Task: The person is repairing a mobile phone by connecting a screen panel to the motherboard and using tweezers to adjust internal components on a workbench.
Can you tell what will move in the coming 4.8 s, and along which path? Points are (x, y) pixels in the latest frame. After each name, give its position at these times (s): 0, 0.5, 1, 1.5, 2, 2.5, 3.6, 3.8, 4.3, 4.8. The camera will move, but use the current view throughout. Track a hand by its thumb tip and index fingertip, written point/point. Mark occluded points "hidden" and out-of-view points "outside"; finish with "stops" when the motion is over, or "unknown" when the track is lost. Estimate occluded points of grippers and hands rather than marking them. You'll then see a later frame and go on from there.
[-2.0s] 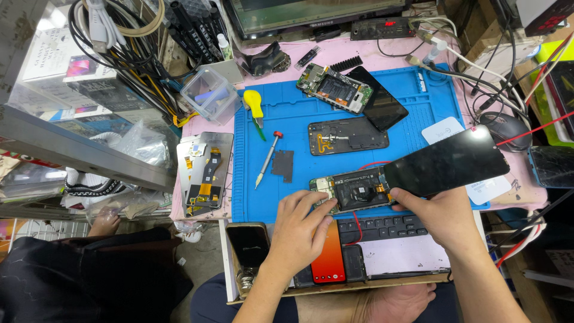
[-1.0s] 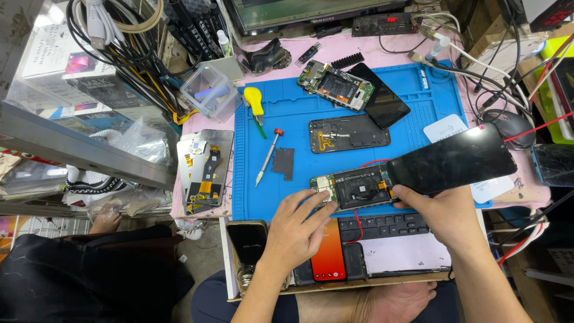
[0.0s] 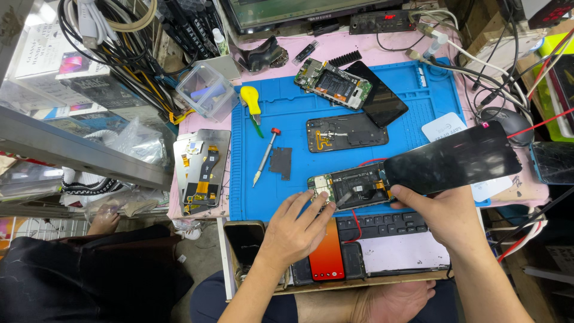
left hand: (323, 221)/(330, 202) (323, 222)/(331, 202) (321, 222)/(332, 201) (323, 219)/(331, 200) (321, 218)/(331, 202) (320, 220)/(334, 203) (325, 224)/(332, 200) (324, 223)/(332, 200) (330, 227)/(336, 205) (329, 225)/(334, 218)

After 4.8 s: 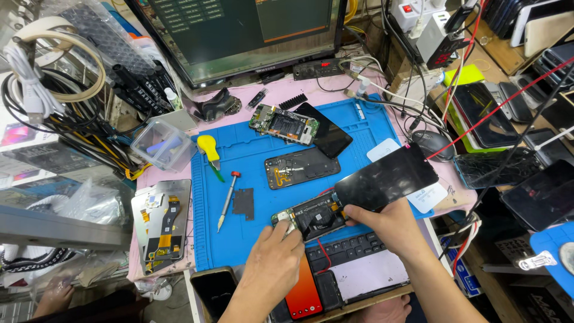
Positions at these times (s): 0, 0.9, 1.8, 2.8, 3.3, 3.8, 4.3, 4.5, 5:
left hand: (293, 257)/(296, 250) (327, 311)/(332, 288) (383, 258)/(423, 263) (388, 258)/(424, 271) (381, 259)/(415, 277) (379, 261)/(412, 273) (385, 264)/(407, 278) stops
right hand: (348, 208)/(352, 191) (352, 215)/(356, 190) (353, 209)/(357, 176) stops

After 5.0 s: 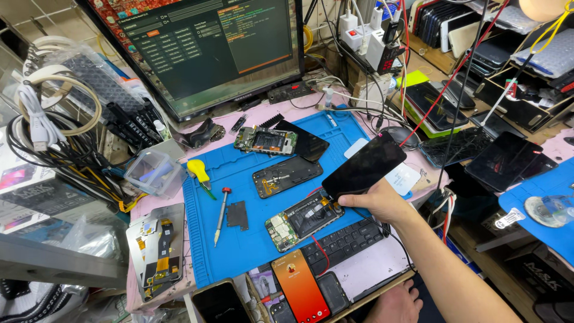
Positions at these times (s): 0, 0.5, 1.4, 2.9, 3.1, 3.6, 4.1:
left hand: (384, 267)/(408, 275) (383, 267)/(408, 275) (393, 270)/(413, 276) (286, 230)/(280, 226) stops

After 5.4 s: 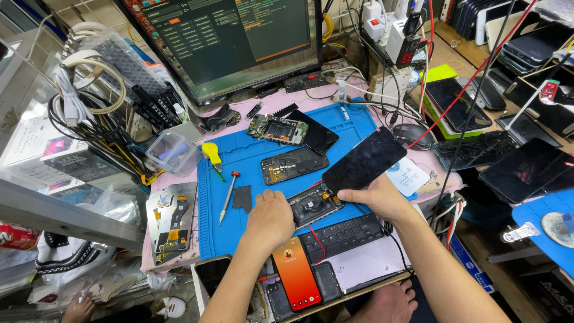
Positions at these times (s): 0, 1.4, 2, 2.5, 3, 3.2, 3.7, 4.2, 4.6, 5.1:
black phone screen panel with pink tab: (364, 161) (358, 162) (355, 165) (364, 167) (366, 168) (363, 165) (358, 163) (355, 157) (352, 159) (317, 161)
left hand: (283, 219)/(276, 204) (277, 218)/(277, 210) (254, 198)/(256, 199) (249, 186)/(258, 185) (244, 181)/(257, 181) (243, 182)/(257, 182) (263, 210)/(263, 205) (191, 203)/(192, 198) (126, 215)/(126, 219) (152, 242)/(149, 233)
right hand: (341, 195)/(344, 165) (336, 196)/(339, 159) (332, 198)/(336, 162) (339, 201)/(340, 189) (342, 199)/(344, 188) (339, 197)/(339, 178) (335, 196)/(336, 168) (333, 191)/(333, 162) (336, 189)/(332, 165) (305, 194)/(301, 169)

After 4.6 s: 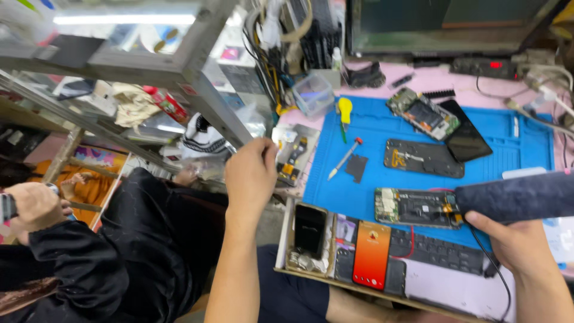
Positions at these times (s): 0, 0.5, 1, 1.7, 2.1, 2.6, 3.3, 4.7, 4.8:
black phone screen panel with pink tab: (518, 198) (471, 179) (359, 170) (528, 200) (534, 201) outside (563, 214) (554, 214) (554, 214)
black tweezers: hidden hidden outside hidden hidden (443, 225) (414, 203) stops
left hand: (278, 146)/(273, 148) (286, 178)/(284, 168) (402, 286)/(409, 270) outside outside (433, 234)/(436, 219) (401, 216)/(403, 204) (402, 220)/(404, 206) (402, 220)/(403, 207)
right hand: (473, 218)/(483, 190) (437, 207)/(442, 177) (344, 213)/(339, 187) (476, 228)/(492, 197) (486, 224)/(501, 194) (528, 234)/(551, 202) (500, 230)/(526, 198) (496, 233)/(517, 202) (496, 233)/(517, 203)

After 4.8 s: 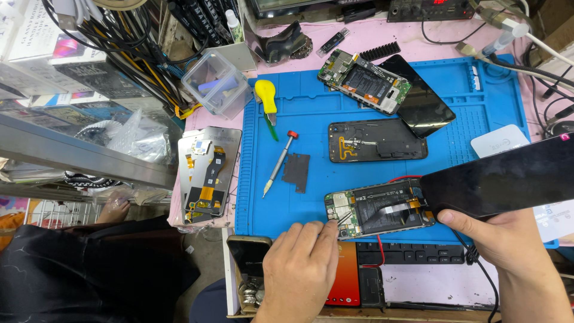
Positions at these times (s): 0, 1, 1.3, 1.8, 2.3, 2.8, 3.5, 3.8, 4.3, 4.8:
black tweezers: (338, 222) (298, 201) (298, 206) (295, 211) (299, 217) (303, 222) (330, 218) (331, 216) (337, 236) (343, 256)
left hand: (334, 238)/(331, 222) (295, 210)/(292, 202) (289, 220)/(291, 205) (285, 218)/(288, 206) (296, 244)/(313, 209) (292, 237)/(297, 208) (318, 225)/(322, 213) (319, 223)/(323, 212) (326, 242)/(322, 216) (353, 257)/(346, 208)

